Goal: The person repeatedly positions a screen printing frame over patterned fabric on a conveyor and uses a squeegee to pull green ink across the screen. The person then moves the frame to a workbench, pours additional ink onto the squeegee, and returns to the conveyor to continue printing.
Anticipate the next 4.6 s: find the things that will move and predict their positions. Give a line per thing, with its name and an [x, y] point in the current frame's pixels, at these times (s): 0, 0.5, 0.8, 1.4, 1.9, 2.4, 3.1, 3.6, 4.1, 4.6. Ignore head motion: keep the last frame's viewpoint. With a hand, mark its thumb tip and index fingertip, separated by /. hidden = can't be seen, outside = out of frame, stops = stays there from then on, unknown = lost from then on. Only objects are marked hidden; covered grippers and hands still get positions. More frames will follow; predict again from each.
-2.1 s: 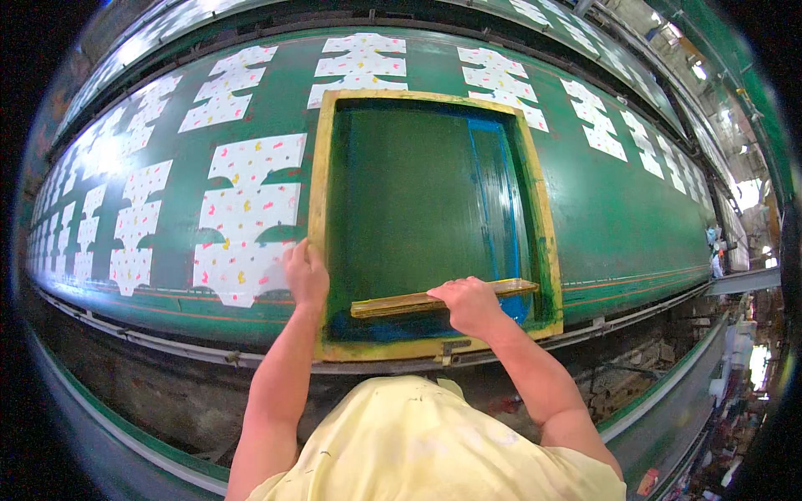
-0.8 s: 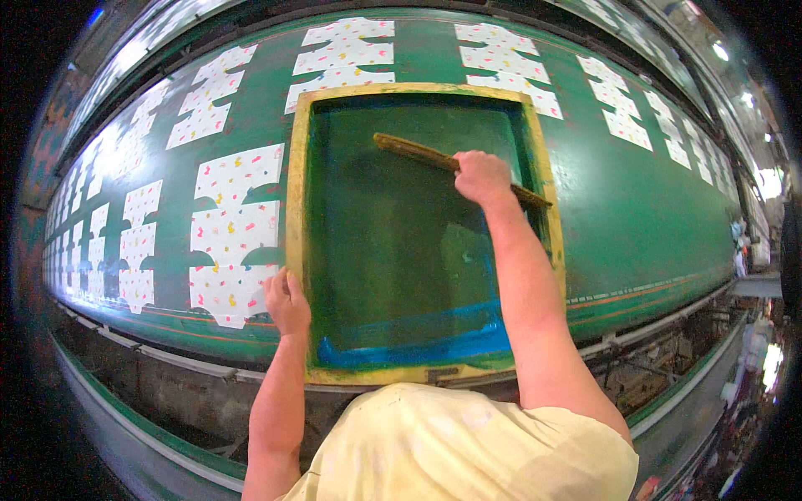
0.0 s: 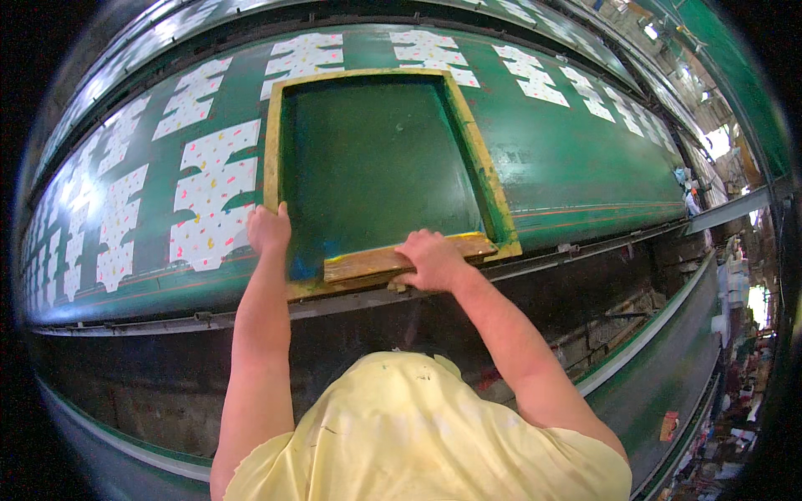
yellow wooden screen printing frame with green mesh: [376, 173] [378, 163] [377, 164] [398, 148] [505, 162] [639, 231] [680, 309] [702, 326] [704, 326] [717, 294]
paint-stained wooden squeegee: [407, 257] [402, 263] [404, 268] [405, 259] [477, 256] [599, 272] [649, 310] [677, 322] [686, 318] [700, 290]
left hand: [284, 204]/[262, 213] [278, 207]/[256, 219] [279, 211]/[257, 221] [271, 211]/[252, 221] [337, 154]/[326, 150] [539, 146]/[534, 139] [648, 238]/[645, 234] [686, 278]/[681, 276] [699, 284]/[693, 284] [705, 269]/[699, 268]
right hand: [401, 279]/[402, 252] [496, 214]/[500, 195] [515, 205]/[504, 195] [543, 189]/[528, 172] [603, 238]/[597, 219] [672, 327]/[672, 307] [679, 391]/[678, 397] [695, 396]/[694, 407] [690, 389]/[692, 398] [713, 336]/[721, 343]

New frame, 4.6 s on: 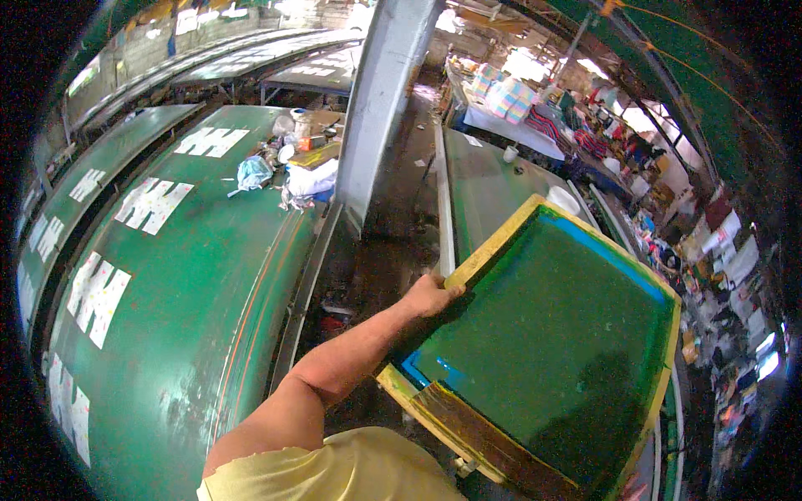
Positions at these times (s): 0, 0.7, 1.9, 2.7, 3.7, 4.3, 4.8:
yellow wooden screen printing frame with green mesh: [551, 344] [537, 228] [536, 196] [511, 165] [505, 137] [478, 106] [475, 103]
paint-stained wooden squeegee: [495, 445] [501, 288] [480, 226] [470, 193] [479, 160] [452, 132] [454, 124]
left hand: [461, 290]/[447, 291] [471, 202]/[460, 207] [491, 166]/[488, 172] [464, 136]/[460, 143] [472, 131]/[469, 138] [446, 105]/[443, 110] [446, 99]/[444, 104]
right hand: outside/[642, 500] [607, 351]/[634, 336] [575, 314]/[602, 317] [583, 262]/[586, 246] [564, 158]/[581, 159] [532, 138]/[545, 134] [525, 129]/[537, 133]

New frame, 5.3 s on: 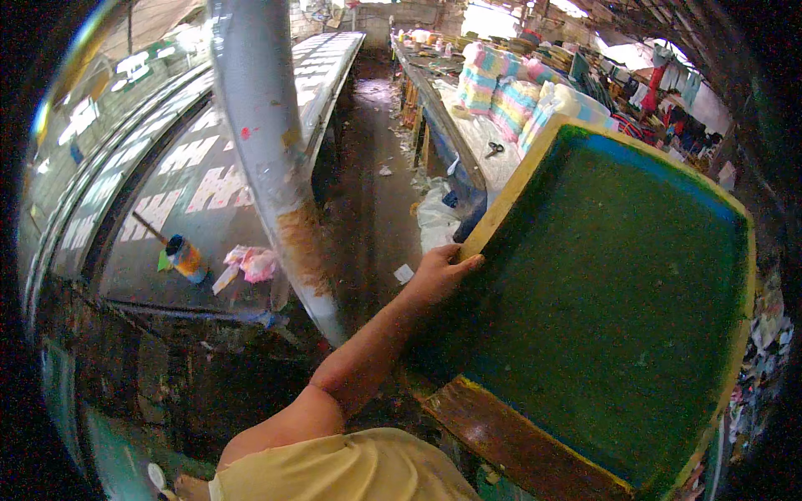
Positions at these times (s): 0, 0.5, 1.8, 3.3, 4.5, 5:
yellow wooden screen printing frame with green mesh: [601, 307] [551, 189] [326, 90] [233, 174] [239, 183] [239, 183]
paint-stained wooden squeegee: [520, 445] [508, 322] [377, 135] [293, 180] [281, 170] [266, 185]
left hand: [478, 259]/[474, 262] [445, 178]/[444, 186] [270, 162]/[268, 173] [228, 247]/[219, 256] [196, 284]/[180, 317] [189, 274]/[171, 298]
right hand: [686, 480]/[705, 460] [720, 359]/[734, 344] [444, 61]/[445, 55] [284, 127]/[276, 134] [286, 163]/[272, 168] [273, 180]/[256, 183]

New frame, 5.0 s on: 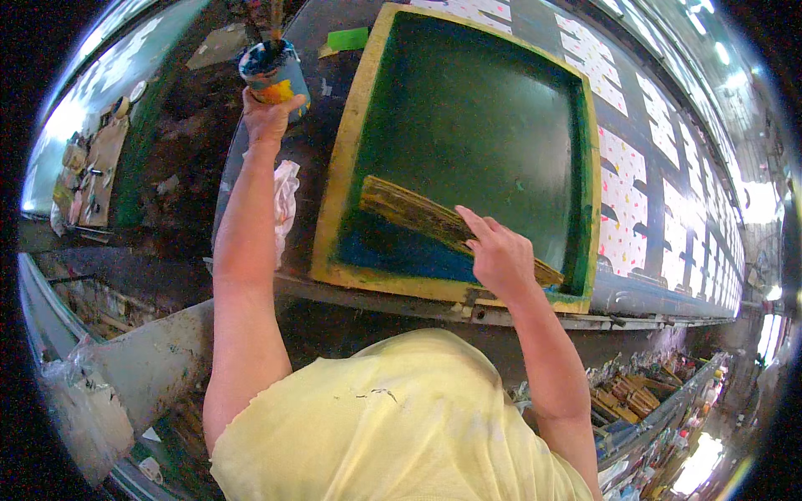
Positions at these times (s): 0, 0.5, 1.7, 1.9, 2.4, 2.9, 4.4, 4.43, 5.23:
paint-stained wooden squeegee: [457, 229] [442, 240] [470, 200] [552, 117] hidden [715, 105] [530, 238] [526, 237] [497, 247]
blue ink jar with orange label and stirring stick: [276, 80] [223, 156] [296, 331] [374, 293] [496, 254] [523, 262] [301, 279] [295, 282] [252, 369]
left hand: [303, 94]/[264, 79] [255, 178]/[203, 139] [301, 342]/[270, 303] [393, 296]/[353, 251] [501, 260]/[469, 197] [522, 263]/[485, 190] [323, 281]/[268, 245] [318, 286]/[263, 253] [273, 391]/[222, 328]
right hand: [470, 244]/[461, 208] [454, 247]/[434, 217] [506, 205]/[486, 178] [599, 159]/[581, 125] [732, 248]/[757, 207] [664, 225]/[695, 191] [556, 249]/[552, 226] [548, 247]/[542, 223] [518, 254]/[513, 227]

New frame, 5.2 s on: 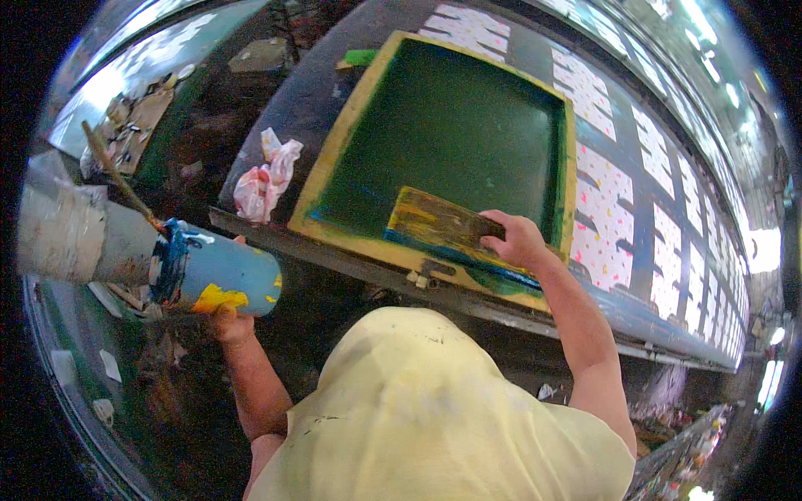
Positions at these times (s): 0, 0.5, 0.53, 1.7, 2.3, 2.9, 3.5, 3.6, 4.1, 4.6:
paint-stained wooden squeegee: [464, 234] [442, 190] [440, 193] [710, 177] [750, 372] [708, 438] [676, 438] [679, 438] [678, 444] [698, 495]
blue ink jar with orange label and stirring stick: [215, 272] [234, 262] [235, 262] [442, 190] [565, 268] [618, 392] [643, 426] [652, 424] [684, 410] [687, 430]
left hand: [226, 307]/[206, 251] [221, 304]/[225, 251] [220, 305]/[225, 252] [446, 216]/[436, 163] [567, 288]/[571, 238] [614, 407]/[632, 368] [633, 440]/[653, 412] [643, 438]/[661, 410] [676, 424]/[691, 401] [681, 440]/[693, 423]
right hand: [484, 243]/[480, 217] [440, 189]/[443, 158] [437, 192]/[439, 162] [700, 200]/[724, 182] [707, 380]/[730, 377] [667, 446]/[678, 453] [651, 461]/[661, 472] [660, 459]/[670, 468] [667, 469]/[678, 471] [686, 491]/[686, 499]

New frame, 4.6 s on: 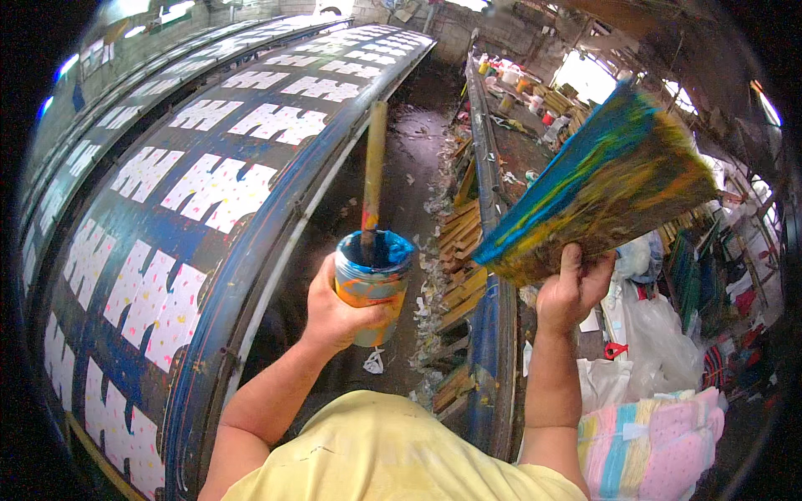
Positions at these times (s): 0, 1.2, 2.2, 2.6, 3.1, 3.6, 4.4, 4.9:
paint-stained wooden squeegee: [601, 188] [416, 111] [518, 75] [538, 71] [539, 74] [521, 57] [531, 65] [514, 56]
blue ink jar with orange label and stirring stick: [371, 284] [388, 117] [367, 69] [385, 61] [422, 57] [421, 50] [467, 55] [481, 66]
left hand: [390, 308]/[364, 256] [394, 124]/[385, 108] [374, 71]/[362, 68] [391, 65]/[384, 61] [425, 61]/[422, 54] [424, 53]/[419, 47] [469, 57]/[465, 52] [481, 67]/[483, 64]
right hand: [569, 245]/[594, 223] [447, 120]/[443, 108] [510, 83]/[518, 85] [539, 69]/[545, 73] [539, 75]/[544, 76] [521, 57]/[526, 57] [526, 64]/[526, 67] [501, 47]/[506, 49]

